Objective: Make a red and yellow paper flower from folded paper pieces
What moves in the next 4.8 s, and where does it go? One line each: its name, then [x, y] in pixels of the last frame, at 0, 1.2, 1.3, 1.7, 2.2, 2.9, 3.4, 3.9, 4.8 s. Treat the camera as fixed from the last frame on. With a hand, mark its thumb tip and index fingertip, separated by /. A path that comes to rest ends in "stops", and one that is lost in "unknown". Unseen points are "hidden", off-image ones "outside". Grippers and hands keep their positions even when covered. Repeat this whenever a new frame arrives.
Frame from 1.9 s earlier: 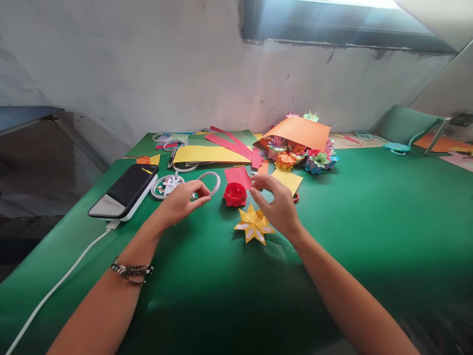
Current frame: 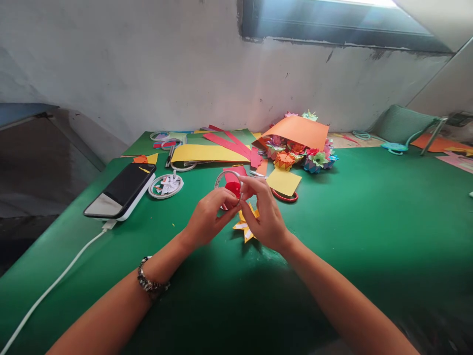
right hand: [244, 199]/[237, 179] [245, 199]/[242, 175] [244, 200]/[243, 175] [244, 200]/[242, 174] [244, 200]/[242, 175] [244, 199]/[242, 176] [245, 198]/[247, 176] [244, 195]/[238, 194] [238, 201]/[234, 205]

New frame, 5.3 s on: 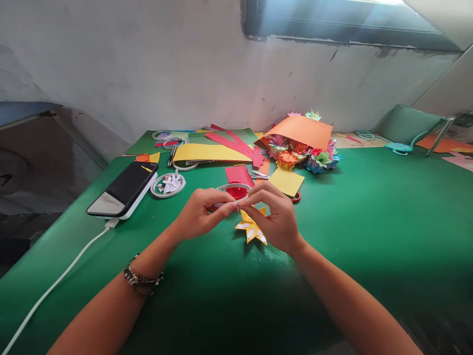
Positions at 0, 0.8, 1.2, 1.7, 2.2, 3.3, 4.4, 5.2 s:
yellow folded paper star flower: [253, 226] [253, 226] [257, 223] [251, 205] [249, 200] [248, 192] [252, 186] [246, 195]
thin white tape roll: [234, 195] [203, 190] [194, 191] stops
left hand: [236, 203]/[237, 214] [222, 190]/[221, 189] [244, 214]/[241, 218] [240, 198]/[235, 204] [238, 196]/[237, 202] [241, 195]/[240, 202] [234, 190]/[230, 195] [241, 196]/[233, 207]
right hand: [240, 204]/[239, 209] [265, 182]/[264, 161] [258, 188]/[259, 188] [249, 194]/[246, 190] [244, 198]/[241, 187] [245, 197]/[242, 195] [251, 191]/[259, 166] [243, 201]/[241, 184]

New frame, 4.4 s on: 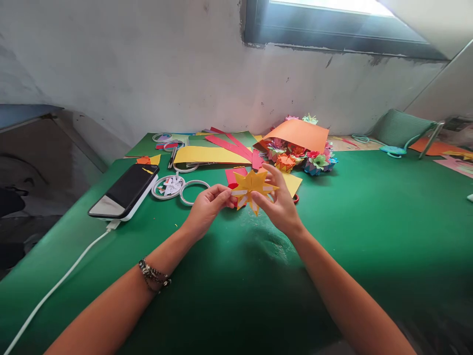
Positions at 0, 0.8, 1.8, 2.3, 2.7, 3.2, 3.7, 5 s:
yellow folded paper star flower: [253, 187] [247, 196] [252, 218] stops
thin white tape roll: [195, 192] [195, 192] [196, 192] [236, 192] [236, 189] [235, 188] [238, 190] [200, 196]
left hand: [234, 191]/[231, 196] [242, 197]/[234, 208] [200, 204]/[199, 207] [239, 197]/[240, 200] [243, 206]/[246, 196] [245, 206]/[245, 200] [242, 206]/[247, 199] [229, 202]/[224, 205]
right hand: [251, 192]/[259, 168] [243, 202]/[242, 185] [251, 194]/[251, 187] [240, 197]/[233, 183] [244, 198]/[235, 195] [245, 198]/[243, 203] [245, 201]/[238, 204] [271, 179]/[269, 177]

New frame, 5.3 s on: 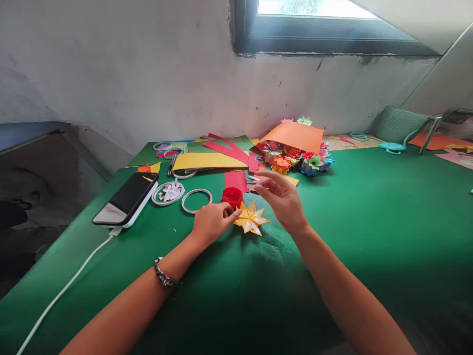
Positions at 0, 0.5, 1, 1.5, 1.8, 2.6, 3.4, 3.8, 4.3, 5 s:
yellow folded paper star flower: [251, 218] [248, 213] [239, 194] [242, 193] [242, 195] [247, 192] [240, 195] [245, 195] [243, 218] [243, 218]
thin white tape roll: [197, 201] [197, 201] [197, 201] [197, 201] [197, 201] [197, 201] [197, 201] [197, 201] [195, 200] [229, 193]
left hand: [240, 211]/[232, 217] [239, 205]/[236, 210] [234, 196]/[227, 199] [238, 200]/[234, 201] [238, 198]/[234, 200] [240, 200]/[236, 203] [243, 201]/[232, 211] [234, 198]/[231, 212] [204, 210]/[200, 213] [238, 207]/[241, 200]
right hand: [255, 187]/[255, 176] [257, 188]/[260, 189] [254, 190]/[251, 194] [238, 198]/[237, 200] [239, 198]/[239, 198] [238, 198]/[240, 200] [243, 196]/[248, 185] [250, 190]/[252, 184] [247, 191]/[246, 187] [241, 196]/[231, 195]

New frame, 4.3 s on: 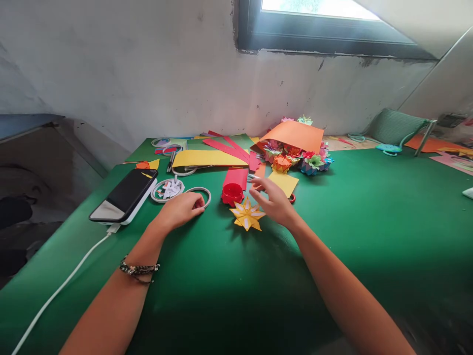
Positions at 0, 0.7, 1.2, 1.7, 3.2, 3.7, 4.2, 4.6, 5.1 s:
yellow folded paper star flower: [247, 215] [247, 215] [247, 215] [247, 215] [247, 215] [249, 213] [244, 201] [242, 198] [245, 200]
thin white tape roll: [197, 198] [233, 191] [230, 190] [226, 196] [200, 197] [196, 200] stops
left hand: [205, 208]/[201, 211] [241, 205]/[244, 199] [241, 206]/[243, 204] [238, 204]/[238, 207] [209, 196]/[206, 200] [239, 219]/[233, 232] [233, 204]/[231, 219] [235, 203]/[235, 215] [236, 207]/[235, 221]
right hand: [249, 190]/[247, 185] [245, 194]/[235, 193] [245, 195]/[246, 200] [240, 201]/[241, 203] [262, 189]/[262, 190] [250, 199]/[249, 200] [253, 194]/[248, 178] [243, 202]/[239, 193] [244, 202]/[238, 194]

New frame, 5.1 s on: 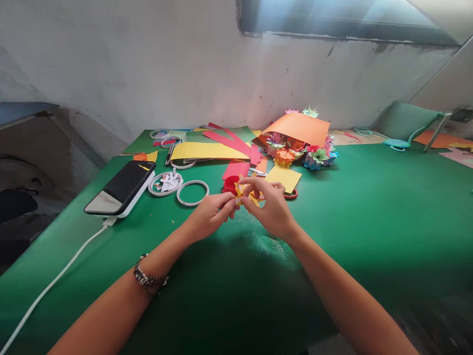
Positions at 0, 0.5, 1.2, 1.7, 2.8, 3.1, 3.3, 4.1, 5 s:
yellow folded paper star flower: [245, 194] [247, 194] [240, 197] [242, 195] [245, 209] stops
thin white tape roll: [193, 193] [193, 193] [193, 193] [193, 193] [233, 188] [234, 188] [231, 191] [230, 189] [188, 189]
left hand: [236, 201]/[235, 216] [234, 203]/[233, 216] [236, 199]/[221, 212] [235, 198]/[225, 212] [239, 204]/[235, 202] [242, 209]/[242, 195] [241, 206]/[239, 200] [233, 205]/[241, 207] [199, 192]/[195, 194]
right hand: [244, 196]/[237, 187] [241, 198]/[241, 186] [242, 197]/[240, 187] [244, 195]/[242, 187] [239, 198]/[230, 188] [244, 196]/[235, 195] [239, 204]/[228, 188] [239, 204]/[231, 204] [272, 176]/[268, 176]

